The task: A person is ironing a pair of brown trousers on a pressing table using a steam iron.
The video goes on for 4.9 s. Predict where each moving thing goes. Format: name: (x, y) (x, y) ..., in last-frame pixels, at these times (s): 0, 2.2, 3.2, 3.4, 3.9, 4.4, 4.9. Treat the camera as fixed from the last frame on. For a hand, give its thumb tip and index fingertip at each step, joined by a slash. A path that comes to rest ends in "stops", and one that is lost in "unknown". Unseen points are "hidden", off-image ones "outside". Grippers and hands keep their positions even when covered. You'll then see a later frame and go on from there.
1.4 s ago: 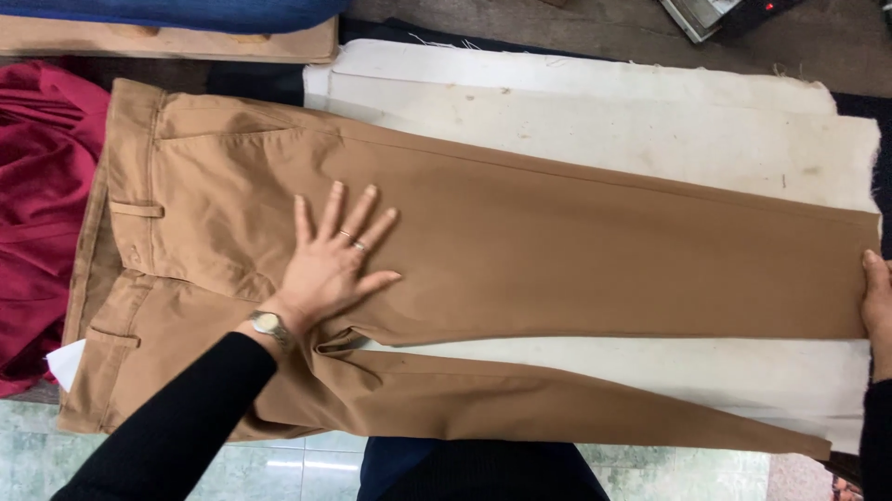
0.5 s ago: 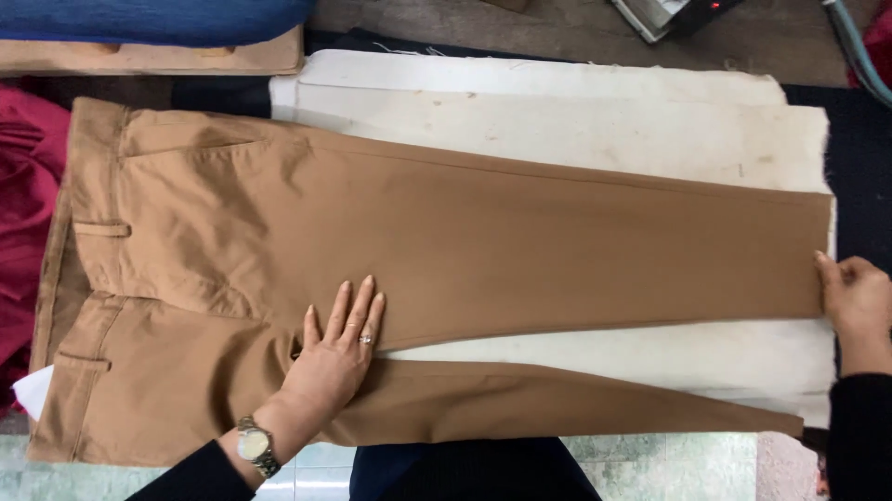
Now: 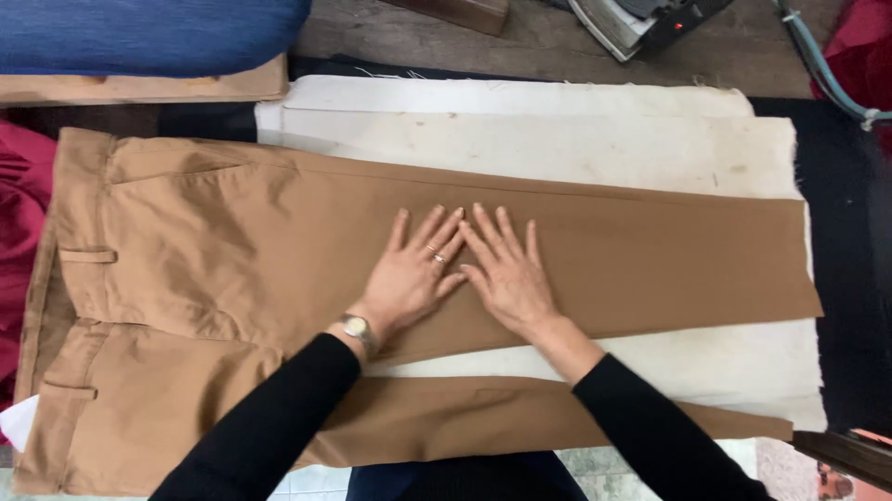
steam iron: (641, 21) (641, 21) (641, 21) outside (732, 0) (750, 253) (533, 285)
left hand: (470, 279)/(467, 229) (440, 254)/(445, 206) (350, 239)/(337, 186) (351, 239)/(337, 187) (351, 240)/(338, 192) (383, 248)/(367, 199) (233, 237)/(167, 194)
right hand: (464, 267)/(461, 225) (533, 233)/(549, 192) outside outside outside/(725, 27) (751, 245)/(757, 239) (539, 258)/(571, 261)

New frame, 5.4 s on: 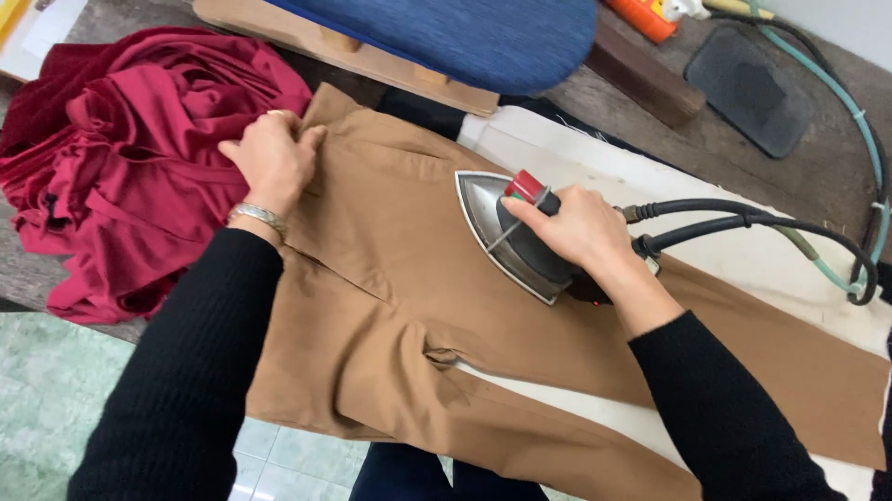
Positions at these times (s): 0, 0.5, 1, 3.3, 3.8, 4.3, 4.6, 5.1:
brown trousers: (467, 306) (466, 307) (461, 291) (478, 287) (478, 287) (478, 287) (487, 293) (495, 353)
steam iron: (530, 237) (456, 213) (652, 323) (805, 155) stops
left hand: (325, 133)/(307, 134) (321, 128)/(305, 144) (317, 161)/(295, 186) unknown
right hand: (508, 205)/(553, 238) (425, 182)/(490, 205) (635, 299)/(685, 333) outside outside outside/(657, 464) outside/(693, 486) outside

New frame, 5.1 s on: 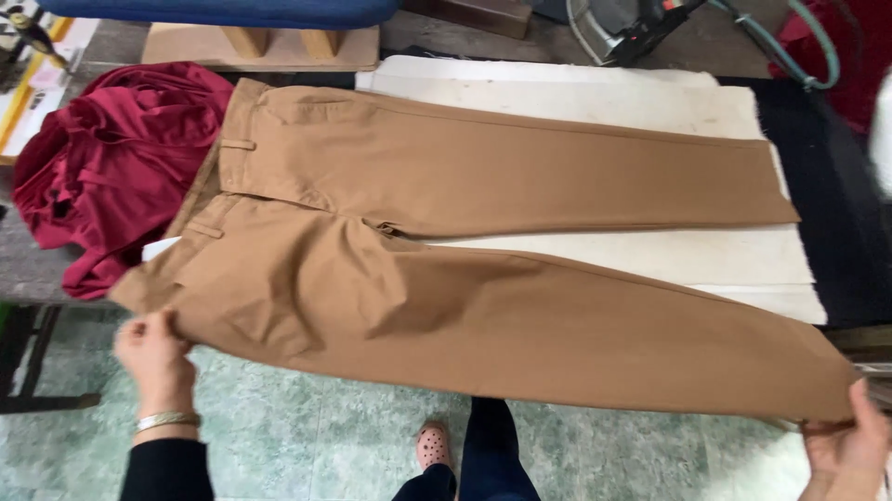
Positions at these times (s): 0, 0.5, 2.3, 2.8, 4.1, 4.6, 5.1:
brown trousers: (425, 230) (477, 195) (440, 211) (450, 185) (455, 167) (457, 156) (462, 184)
left hand: (165, 308)/(157, 321) (146, 123)/(144, 115) unknown
right hand: (857, 381)/(848, 371) outside (771, 167)/(774, 171) (773, 187)/(776, 194) unknown

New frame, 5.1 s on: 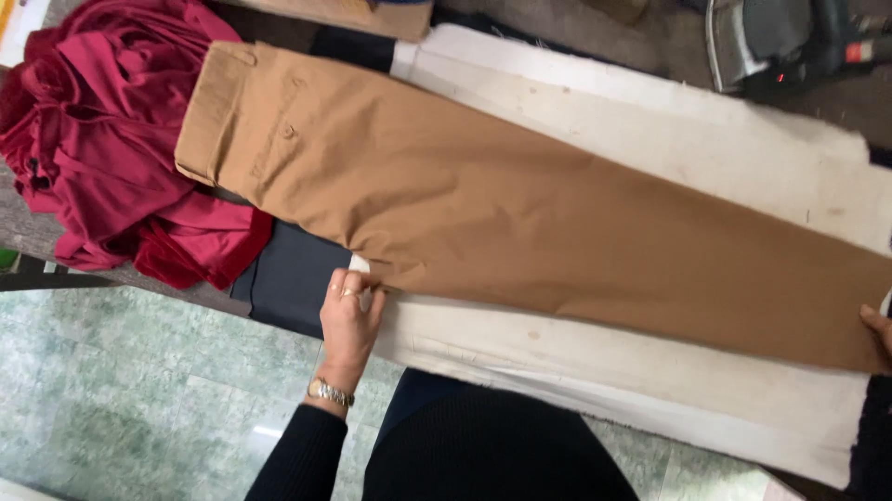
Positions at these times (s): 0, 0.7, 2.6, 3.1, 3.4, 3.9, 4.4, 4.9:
brown trousers: (502, 209) (496, 214) (491, 222) (518, 232) (518, 230) (507, 230) (514, 218) (514, 218)
right hand: (862, 301)/(843, 310) (414, 109)/(431, 103) outside (883, 275)/outside (882, 281)/(888, 286) outside (725, 223)/(745, 200) (852, 311)/outside

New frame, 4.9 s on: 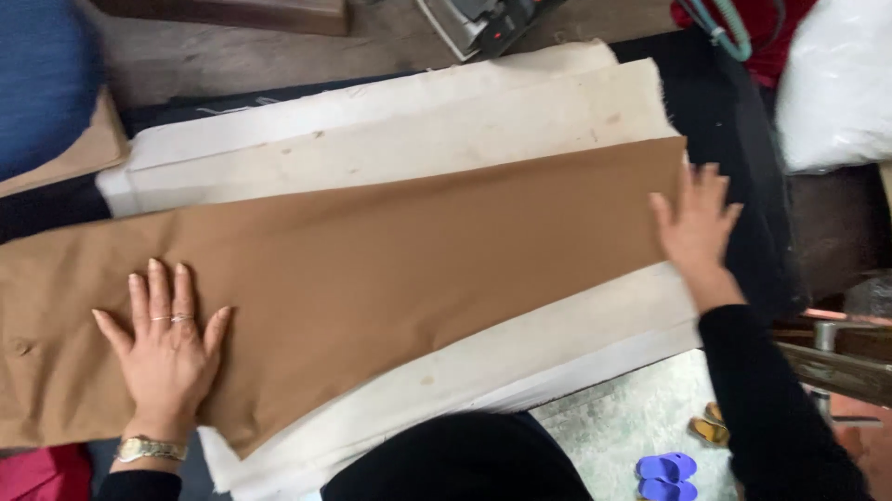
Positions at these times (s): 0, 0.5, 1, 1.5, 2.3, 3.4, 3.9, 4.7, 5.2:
steam iron: (481, 21) (481, 21) (481, 21) (481, 21) (481, 21) (481, 21) outside (600, 130) (644, 224)
left hand: (234, 314)/(188, 267) (345, 394)/(364, 362) (359, 347)/(380, 321) (339, 372)/(363, 349) (346, 402)/(362, 375) (346, 272)/(313, 222) (344, 271)/(313, 223) (344, 276)/(316, 229) (453, 199)/(464, 175)
right hand: (655, 200)/(688, 167) (705, 222)/(715, 236) (697, 221)/(724, 221) (687, 223)/(707, 216) (683, 217)/(703, 213) outside outside (602, 118)/(636, 115) (644, 258)/(669, 229)

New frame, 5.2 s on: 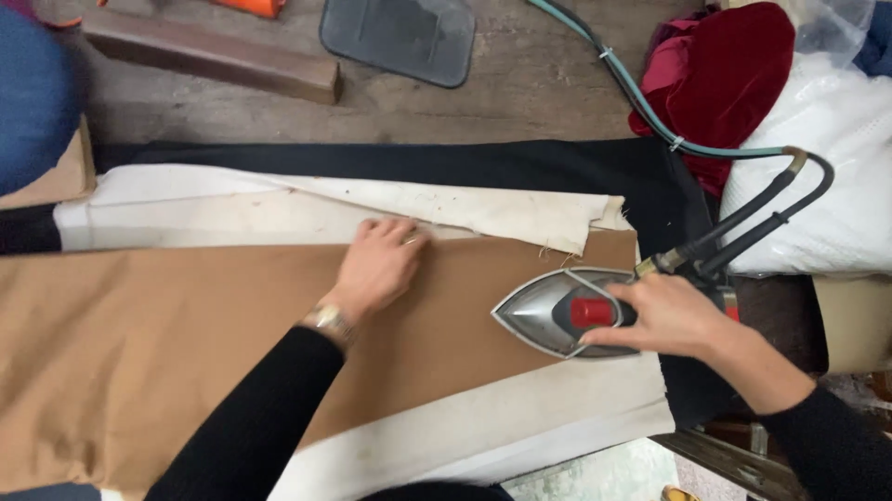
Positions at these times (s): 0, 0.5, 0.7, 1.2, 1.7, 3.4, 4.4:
steam iron: (578, 313) (562, 302) (582, 284) (531, 287) (354, 289) (521, 281) (472, 179)
left hand: (411, 261)/(424, 239) (468, 184)/(481, 128) (414, 275)/(418, 231) (292, 321)/(268, 275) outside (37, 315)/(17, 292) (88, 465)/(32, 431)
right hand: (582, 342)/(610, 315) (568, 331)/(603, 300) (580, 306)/(604, 285) (488, 299)/(516, 300) (207, 337)/(285, 330) (506, 325)/(545, 309) (430, 192)/(493, 199)

